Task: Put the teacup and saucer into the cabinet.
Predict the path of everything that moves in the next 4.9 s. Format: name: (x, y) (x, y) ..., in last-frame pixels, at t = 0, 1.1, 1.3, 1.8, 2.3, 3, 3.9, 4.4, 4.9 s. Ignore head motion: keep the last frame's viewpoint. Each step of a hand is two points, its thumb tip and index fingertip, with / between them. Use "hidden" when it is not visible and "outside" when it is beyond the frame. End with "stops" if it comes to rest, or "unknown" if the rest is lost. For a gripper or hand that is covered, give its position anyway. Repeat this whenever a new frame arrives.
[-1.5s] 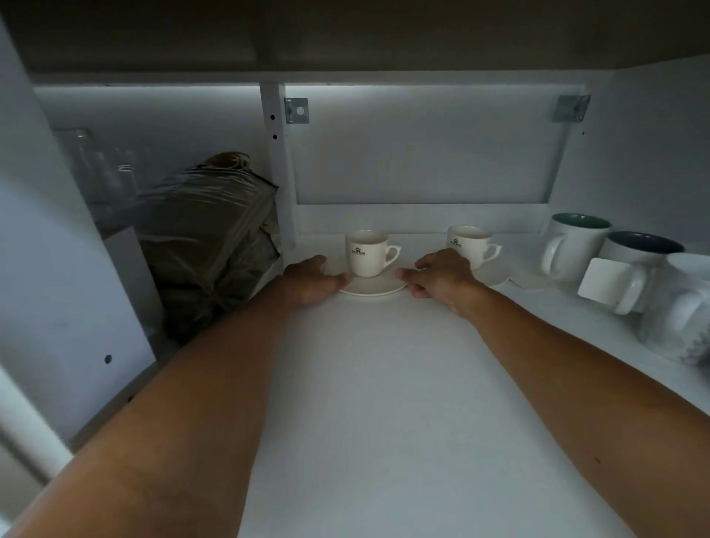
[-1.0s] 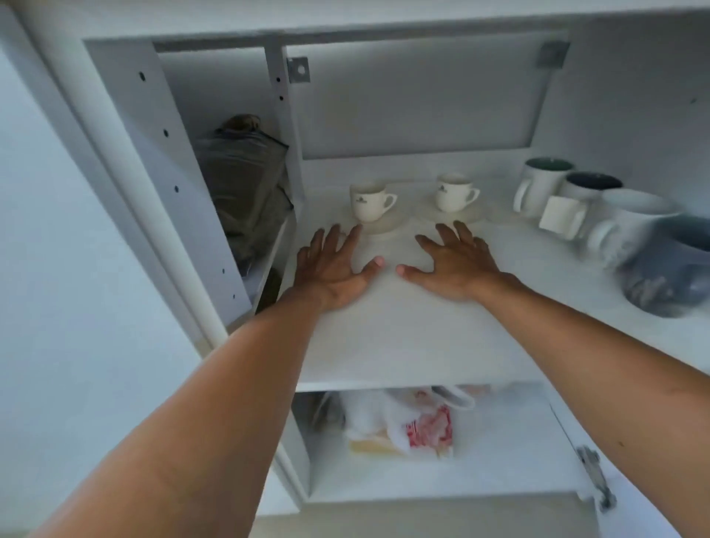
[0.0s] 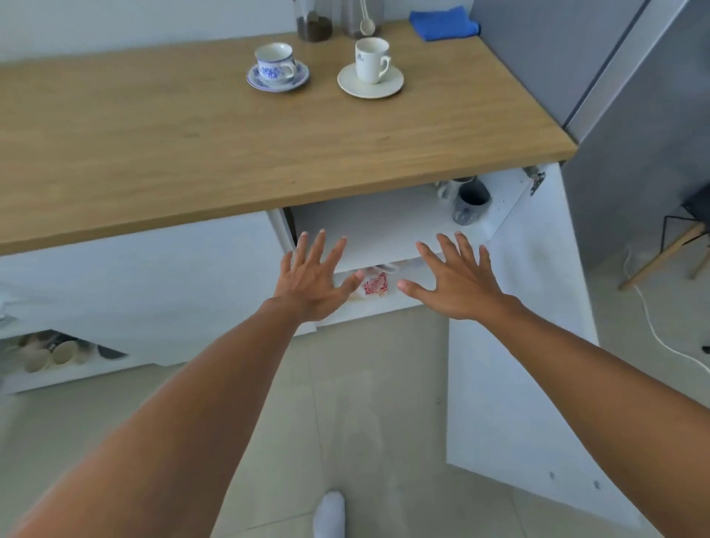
white teacup with wide cream saucer: (372, 70) (372, 70) (372, 70) (374, 63) (380, 63) (417, 175) (398, 247) (399, 209) (397, 192)
left hand: (360, 272)/(343, 235) (354, 72)/(336, 56) (355, 77)/(338, 58) (357, 74)/(345, 61) (359, 81)/(353, 61) (386, 195)/(373, 166) (381, 253)/(373, 232) (392, 217)/(380, 200) (388, 196)/(376, 180)
right hand: (402, 282)/(420, 240) (397, 77)/(413, 48) (394, 76)/(406, 55) (389, 73)/(389, 54) (397, 80)/(397, 52) (440, 199)/(440, 156) (410, 261)/(421, 234) (406, 219)/(419, 200) (405, 202)/(418, 188)

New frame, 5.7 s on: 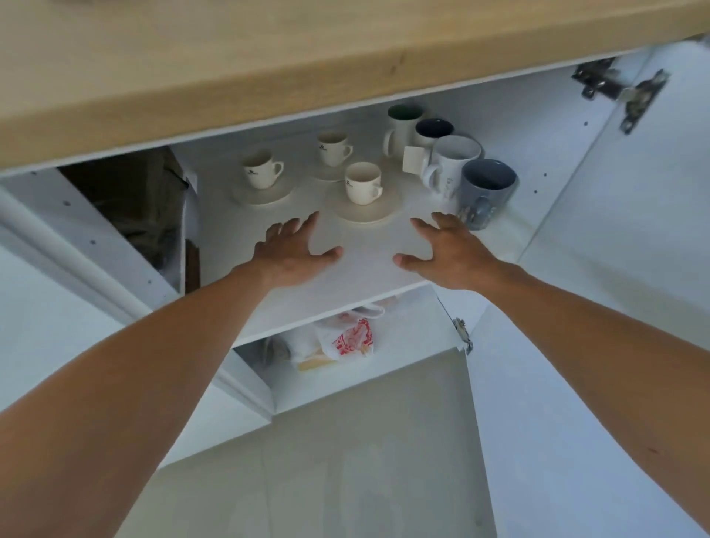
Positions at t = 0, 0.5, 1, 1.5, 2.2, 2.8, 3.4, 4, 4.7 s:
blue floral teacup and saucer: outside outside outside outside outside outside outside (286, 301) (288, 237)
left hand: (341, 249)/(314, 210) (312, 321)/(278, 239) unknown
right hand: (397, 257)/(416, 217) (447, 354)/(470, 245) unknown

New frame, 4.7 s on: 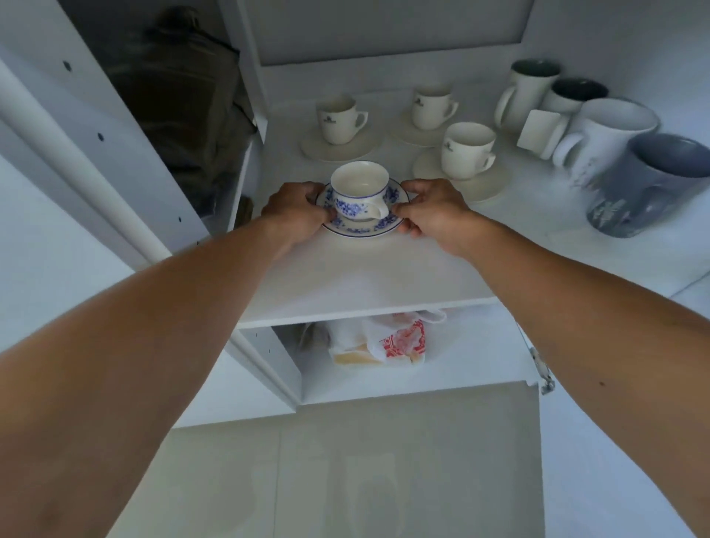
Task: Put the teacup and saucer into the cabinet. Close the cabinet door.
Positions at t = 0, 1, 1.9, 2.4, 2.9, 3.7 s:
blue floral teacup and saucer: (361, 199) (357, 158) (357, 158) (357, 158) (357, 158) hidden
white cabinet door: (610, 483) (610, 483) (610, 483) outside (706, 429) (517, 305)
left hand: (342, 214)/(332, 190) (348, 241)/(309, 186) unknown
right hand: (392, 209)/(404, 185) (422, 266)/(445, 200) unknown

